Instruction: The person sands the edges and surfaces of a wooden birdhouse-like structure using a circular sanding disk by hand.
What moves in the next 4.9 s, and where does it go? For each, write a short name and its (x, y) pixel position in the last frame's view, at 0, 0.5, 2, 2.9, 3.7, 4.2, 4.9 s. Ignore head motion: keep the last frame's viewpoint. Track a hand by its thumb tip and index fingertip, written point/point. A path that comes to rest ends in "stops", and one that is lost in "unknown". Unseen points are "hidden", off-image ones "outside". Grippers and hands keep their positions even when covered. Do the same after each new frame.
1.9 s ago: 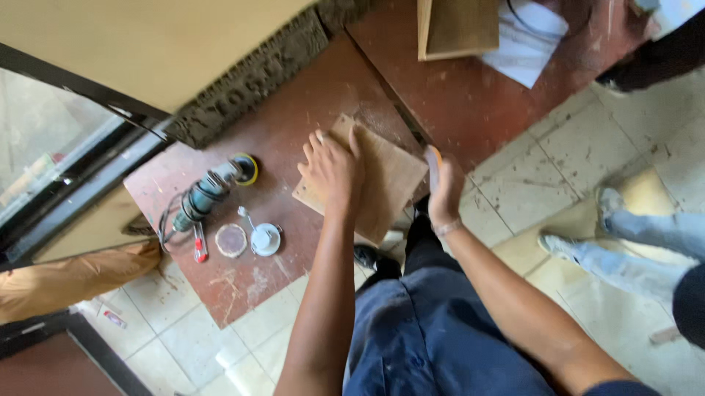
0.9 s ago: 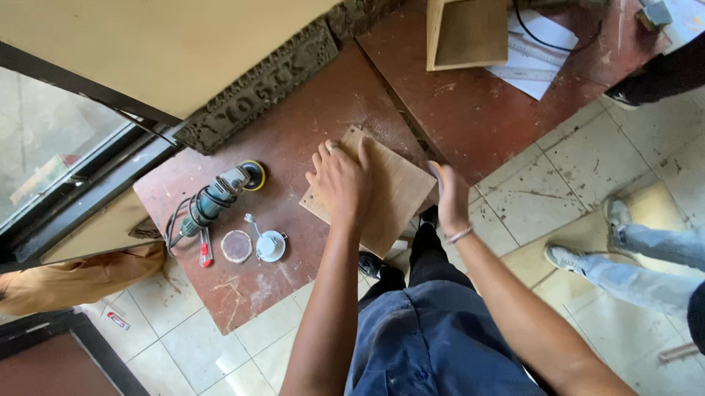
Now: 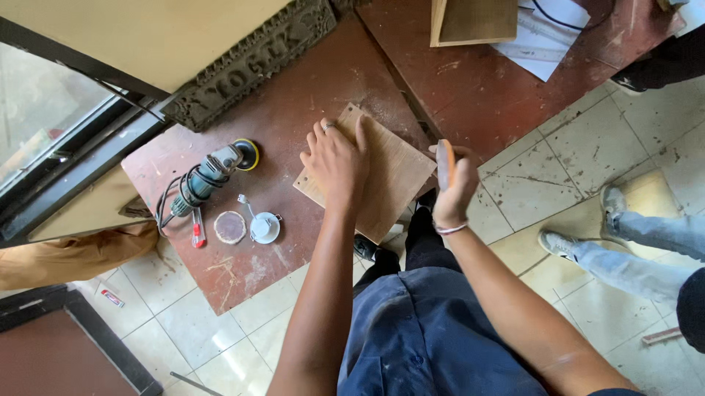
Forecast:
right hand: (464, 154)/(439, 149) (453, 157)/(438, 144) (446, 154)/(434, 150) (446, 145)/(428, 165) (455, 161)/(440, 151) (457, 164)/(443, 164) (445, 150)/(437, 169)

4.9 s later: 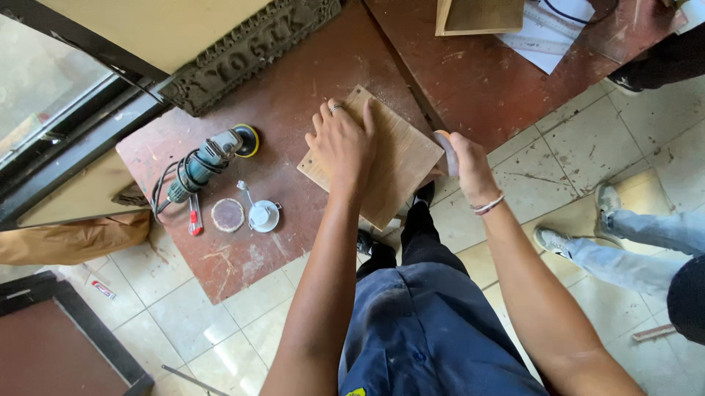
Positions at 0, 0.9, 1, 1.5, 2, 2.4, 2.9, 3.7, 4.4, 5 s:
round orange and black hand sanding pad: (447, 153) (445, 146) (445, 148) (448, 154) (430, 187) (492, 203) (503, 202) (477, 151) (352, 71) (405, 122)
left hand: (369, 103)/(338, 107) (370, 104)/(338, 108) (370, 103)/(338, 107) (371, 105)/(338, 107) (380, 111)/(343, 93) (500, 256)/(503, 230) (459, 212)/(457, 203) (359, 121)/(326, 103) (322, 116)/(322, 143) (326, 113)/(326, 139)
right hand: (453, 136)/(444, 156) (448, 133)/(430, 135) (443, 133)/(429, 144) (462, 145)/(447, 138) (437, 168)/(421, 172) (487, 182)/(477, 201) (512, 185)/(500, 190) (483, 135)/(464, 137) (334, 72)/(343, 71) (392, 129)/(393, 111)

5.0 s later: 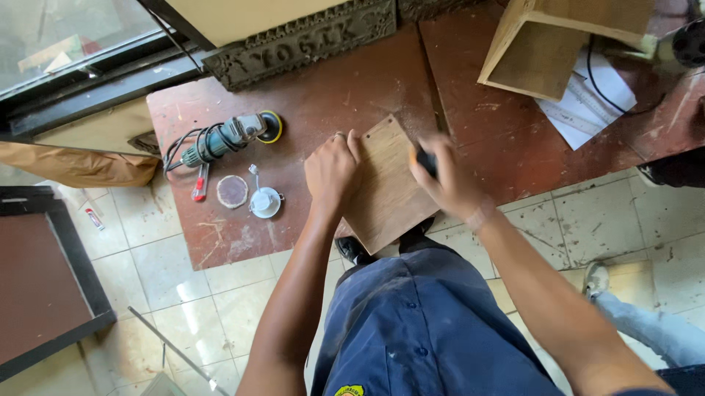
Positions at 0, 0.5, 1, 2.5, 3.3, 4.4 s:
round orange and black hand sanding pad: (423, 163) (436, 185) (388, 114) (391, 106) (391, 110) (417, 131)
right hand: (409, 166)/(415, 149) (422, 185)/(424, 165) (379, 122)/(391, 101) (381, 110)/(393, 98) (380, 116)/(390, 97) (406, 118)/(403, 124)

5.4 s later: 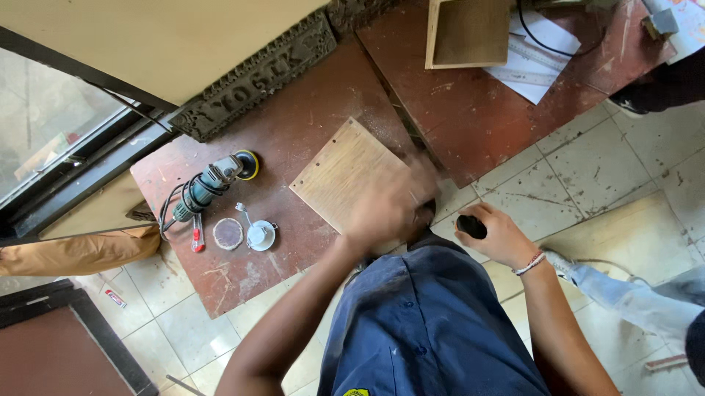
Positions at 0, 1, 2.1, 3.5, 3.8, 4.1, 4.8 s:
wooden birdhouse-like box: (352, 183) (343, 159) (362, 181) (360, 181) (359, 183) (359, 177) (325, 191)
round orange and black hand sanding pad: (470, 227) (465, 201) (386, 126) (385, 117) (434, 214) (466, 210) (411, 204)
left hand: (422, 215)/(426, 197) (386, 100)/(357, 98) (352, 119)/(349, 150) (349, 121)/(346, 150) (344, 122)/(343, 147) (326, 134)/(318, 132) (294, 173)/(299, 185)
right hand: (452, 234)/(460, 214) (451, 201)/(446, 188) (378, 127)/(384, 115) (376, 119)/(381, 106) (420, 222)/(421, 198) (477, 185)/(454, 193) (412, 187)/(401, 183)

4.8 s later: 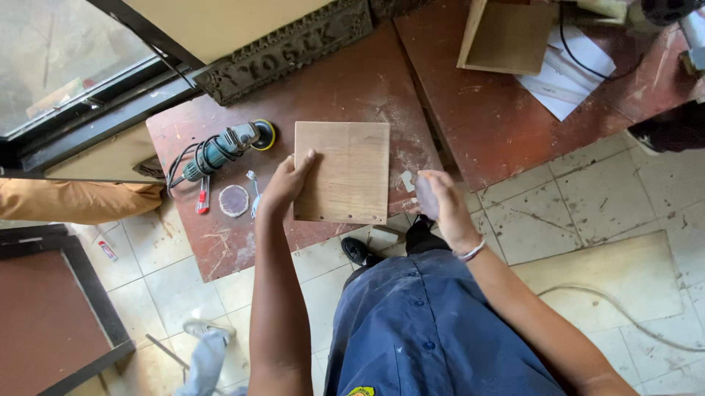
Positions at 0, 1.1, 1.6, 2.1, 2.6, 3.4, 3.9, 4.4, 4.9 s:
wooden birdhouse-like box: (342, 172) (344, 177) (350, 177) (356, 170) (373, 178) (374, 174) (376, 176) (363, 163) (367, 170)
round orange and black hand sanding pad: (426, 197) (393, 160) (405, 175) (410, 174) (414, 205) (451, 165) (447, 194) (457, 197) (472, 171)
left hand: (316, 148)/(316, 162) (304, 168)/(298, 173) (306, 160)/(304, 166) (316, 150)/(310, 157) (337, 148)/(329, 153) (342, 148)/(339, 147) (367, 132)/(359, 114) (353, 108)/(338, 113) (348, 101)/(333, 118)
right hand: (431, 180)/(420, 175) (391, 152)/(382, 151) (403, 150)/(396, 154) (408, 159)/(396, 160) (419, 171)/(404, 174) (459, 144)/(448, 148) (458, 169)/(447, 176) (468, 175)/(460, 182) (487, 144)/(460, 150)

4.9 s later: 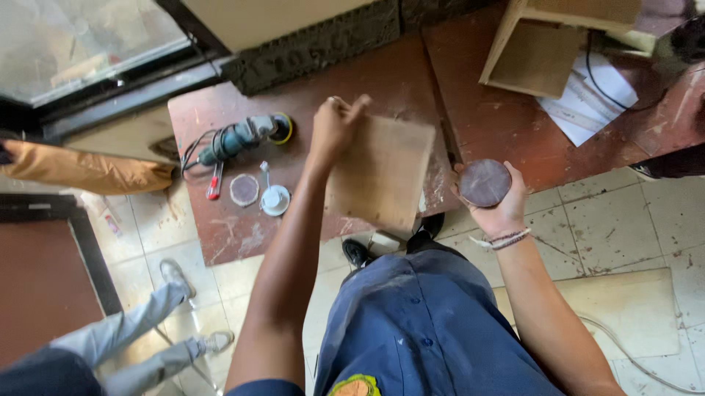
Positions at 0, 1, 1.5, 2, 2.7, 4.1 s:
wooden birdhouse-like box: (380, 171) (380, 176) (394, 161) (392, 166) (380, 187) (376, 180)
round orange and black hand sanding pad: (485, 183) (407, 160) (419, 213) (419, 191) (416, 230) (406, 239)
left hand: (370, 101)/(353, 115) (389, 135)/(386, 136) (396, 135)/(389, 125) (402, 141)/(395, 140) (413, 184)/(413, 164) (409, 163)/(402, 150)
right hand: (503, 158)/(475, 161) (418, 144)/(402, 135) (429, 174)/(411, 171) (417, 180)/(403, 170) (415, 202)/(398, 204) (403, 223)/(393, 217)

